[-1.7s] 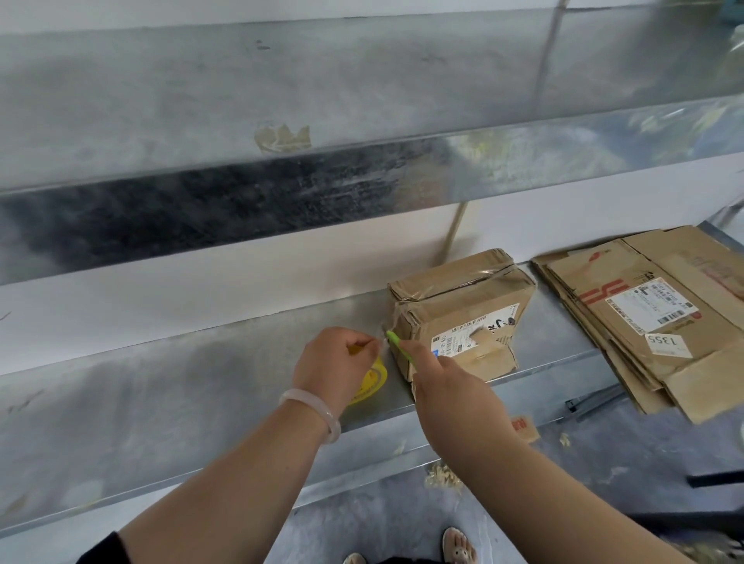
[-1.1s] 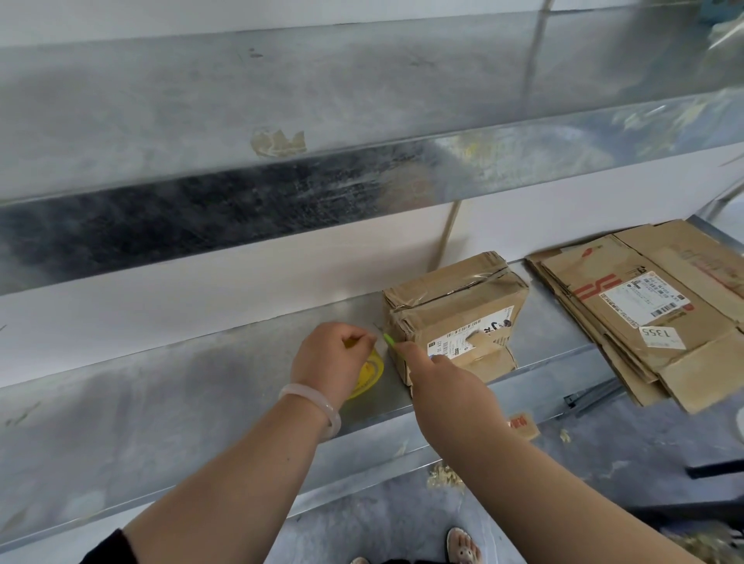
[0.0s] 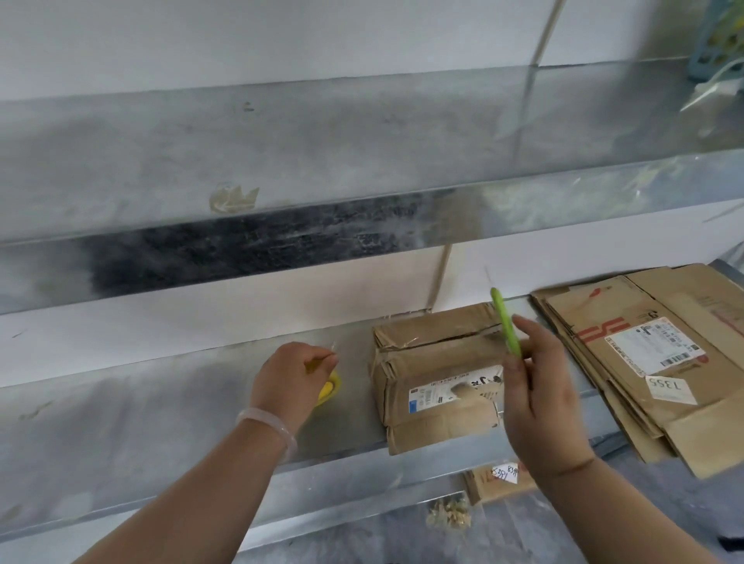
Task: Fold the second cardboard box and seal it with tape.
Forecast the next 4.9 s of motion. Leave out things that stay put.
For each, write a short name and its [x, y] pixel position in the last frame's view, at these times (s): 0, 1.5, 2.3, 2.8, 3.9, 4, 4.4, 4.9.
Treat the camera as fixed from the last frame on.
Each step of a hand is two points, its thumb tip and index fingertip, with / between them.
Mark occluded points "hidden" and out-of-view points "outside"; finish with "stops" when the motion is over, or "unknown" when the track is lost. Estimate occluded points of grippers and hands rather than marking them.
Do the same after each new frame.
small brown cardboard box: [442, 374] [422, 375] [455, 332] [464, 351] [476, 364] stops
yellow roll of clear tape: [320, 384] [285, 382] [289, 375] [295, 387] stops
green utility knife: [508, 329] [533, 354] stops
left hand: [334, 352]/[336, 357] [327, 430]/[328, 392] [329, 362]/[323, 357] [395, 333]/[385, 321] [435, 326]/[423, 342] [426, 331]/[425, 342] [410, 317]/[414, 339] [416, 325]/[384, 292]
right hand: [512, 353]/[511, 321] [465, 390]/[447, 322] [495, 353]/[493, 298] [504, 365]/[491, 306] [493, 322]/[487, 320] [499, 321]/[488, 323] [504, 296]/[489, 309] [493, 316]/[491, 285]

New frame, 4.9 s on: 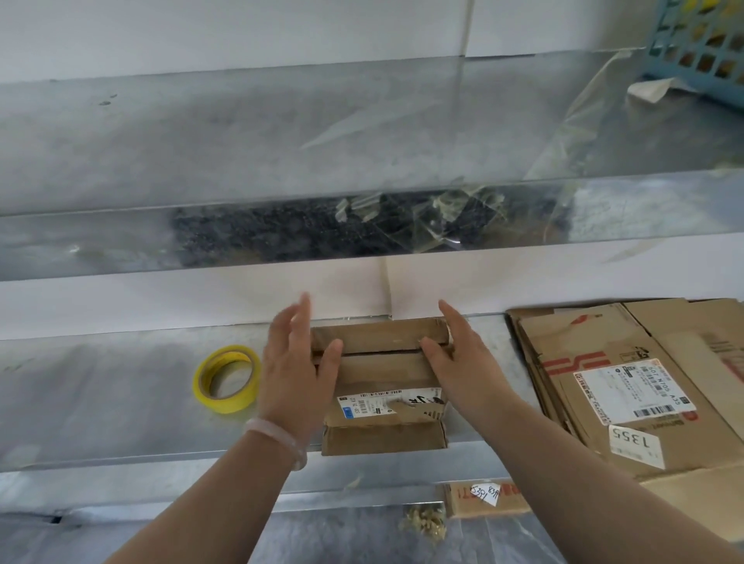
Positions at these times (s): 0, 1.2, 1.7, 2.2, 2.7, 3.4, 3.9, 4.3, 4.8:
small brown cardboard box: [382, 383] [388, 383] [387, 383] [387, 383] [389, 386] [389, 385] [390, 385] [392, 394] [377, 354]
left hand: [335, 335]/[310, 296] [377, 376]/[365, 323] [375, 365]/[380, 338] [367, 368]/[371, 343] [365, 341]/[338, 311] [331, 338]/[316, 312] [324, 337]/[328, 327] [294, 350]/[283, 341] [363, 384]/[355, 341]
right hand: [425, 336]/[435, 301] [416, 369]/[407, 328] [416, 361]/[399, 338] [418, 364]/[409, 341] [406, 336]/[431, 305] [430, 332]/[441, 300] [435, 336]/[425, 314] [460, 348]/[448, 343] [397, 393]/[403, 342]

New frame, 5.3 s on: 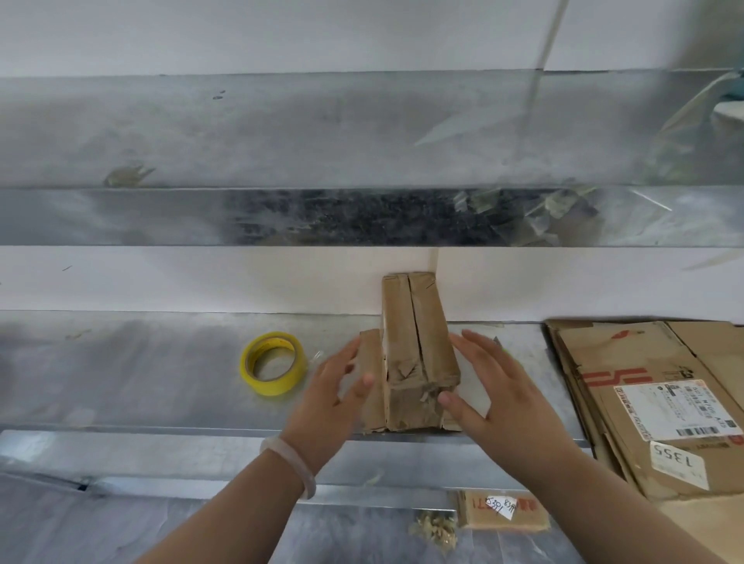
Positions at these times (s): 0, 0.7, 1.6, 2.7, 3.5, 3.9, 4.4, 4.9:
yellow roll of clear tape: [273, 363] [281, 354] [356, 373] [332, 395] [331, 392] [336, 388] [338, 388] [360, 390]
left hand: [373, 372]/[361, 339] [276, 386]/[287, 362] [354, 359]/[360, 365] [336, 376]/[354, 344] [340, 382]/[357, 368] [341, 379]/[354, 364] [355, 384]/[355, 370] [374, 386]/[375, 373]
right hand: [440, 393]/[446, 329] [372, 352]/[358, 320] [419, 358]/[417, 370] [515, 332]/[507, 346] [526, 371]/[520, 376] [529, 364]/[520, 368] [523, 372]/[516, 376] [463, 385]/[462, 392]

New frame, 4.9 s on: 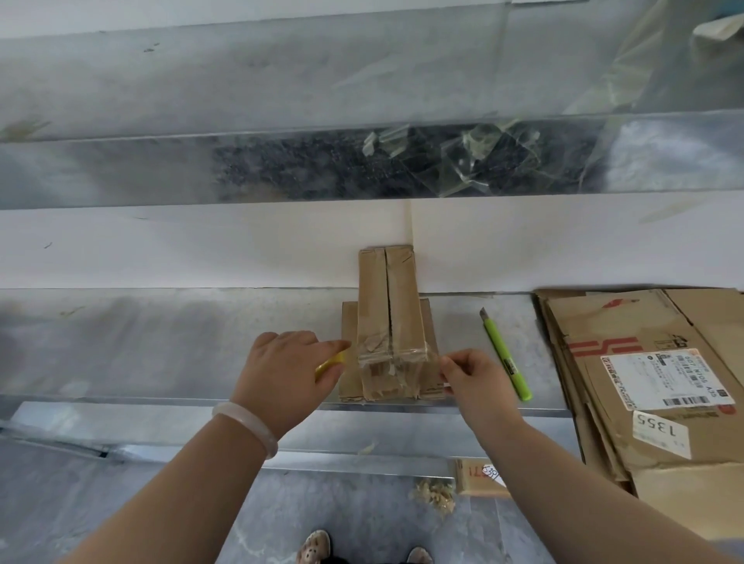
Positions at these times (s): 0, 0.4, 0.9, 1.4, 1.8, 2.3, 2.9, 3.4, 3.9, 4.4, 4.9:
yellow roll of clear tape: [329, 361] [342, 360] [337, 360] [334, 363] [308, 368] [270, 386] [299, 360] [292, 376] [295, 374] [306, 375] [309, 369]
green utility knife: [506, 355] [506, 355] [506, 355] [506, 355] [506, 355] [506, 355] [506, 355] [487, 348] [311, 371] [330, 377] [340, 374]
left hand: [343, 356]/[349, 344] [354, 359]/[352, 360] [350, 351]/[351, 354] [349, 350]/[357, 341] [306, 357]/[327, 335] [309, 369]/[313, 336] [323, 361]/[320, 365] [318, 356]/[321, 362] [320, 352]/[317, 359] [330, 354]/[326, 362] [331, 346]/[328, 355]
right hand: [441, 356]/[440, 362] [426, 359]/[428, 351] [404, 359]/[423, 317] [388, 353]/[384, 328] [389, 351]/[385, 328] [388, 350]/[384, 327] [474, 342]/[492, 309] [492, 372]/[495, 355] [320, 419]/[315, 349] [339, 430]/[350, 369] [357, 438]/[357, 369]

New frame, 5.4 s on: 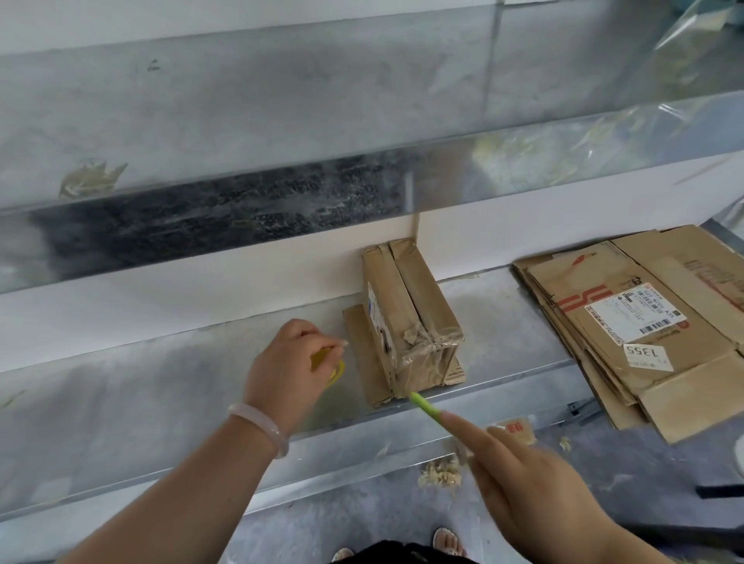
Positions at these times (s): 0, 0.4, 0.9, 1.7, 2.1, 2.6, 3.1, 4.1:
yellow roll of clear tape: [325, 365] [275, 364] [272, 378] stops
green utility knife: [435, 413] [507, 330] stops
left hand: [338, 348]/[340, 346] [302, 384]/[310, 354] [410, 342]/[386, 308] [397, 345]/[380, 317] [413, 321]/[414, 317] [402, 330]/[403, 319] [404, 347]/[382, 318] [414, 340]/[405, 322]
right hand: [469, 466]/[442, 396] [521, 353]/[509, 327] [455, 336]/[452, 293] [449, 338]/[433, 311] [436, 330]/[421, 318] [443, 326]/[419, 319] [444, 336]/[429, 321] [435, 329]/[424, 338]

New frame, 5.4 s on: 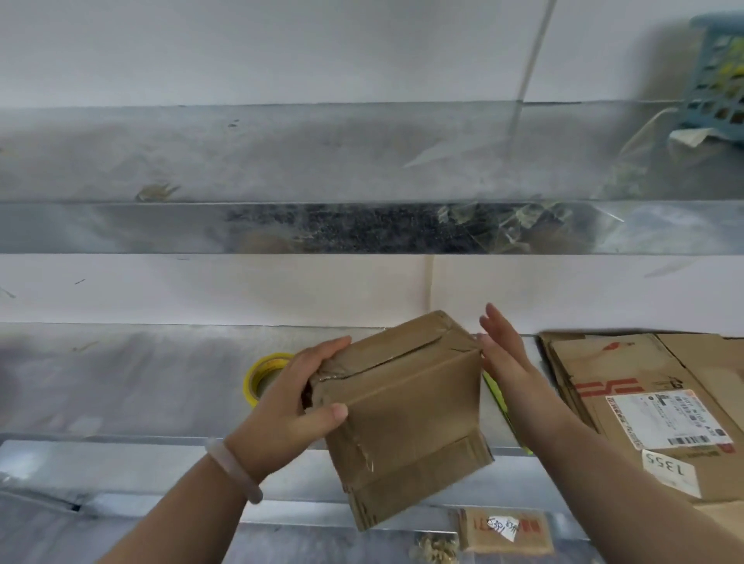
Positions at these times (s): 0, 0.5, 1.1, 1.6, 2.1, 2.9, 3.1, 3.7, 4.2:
small brown cardboard box: [401, 413] [423, 382] [388, 362] [392, 366] stops
yellow roll of clear tape: [272, 380] [272, 380] [272, 380] [272, 380] [280, 381] [335, 361] [317, 361] [293, 365] [285, 383]
left hand: [347, 407]/[348, 340] [385, 371]/[363, 336] [344, 380]/[332, 364] [363, 431]/[378, 406] [283, 411]/[282, 398] [341, 379]/[348, 343] [338, 369]/[338, 333] [299, 371]/[326, 340] [300, 384]/[315, 368]
right hand: [474, 331]/[475, 303] [441, 412]/[507, 330] [413, 416]/[405, 368] [405, 410]/[412, 353] [397, 401]/[408, 344] [375, 356]/[374, 363] [380, 350]/[381, 362] [406, 331]/[403, 345] [459, 340]/[455, 358]

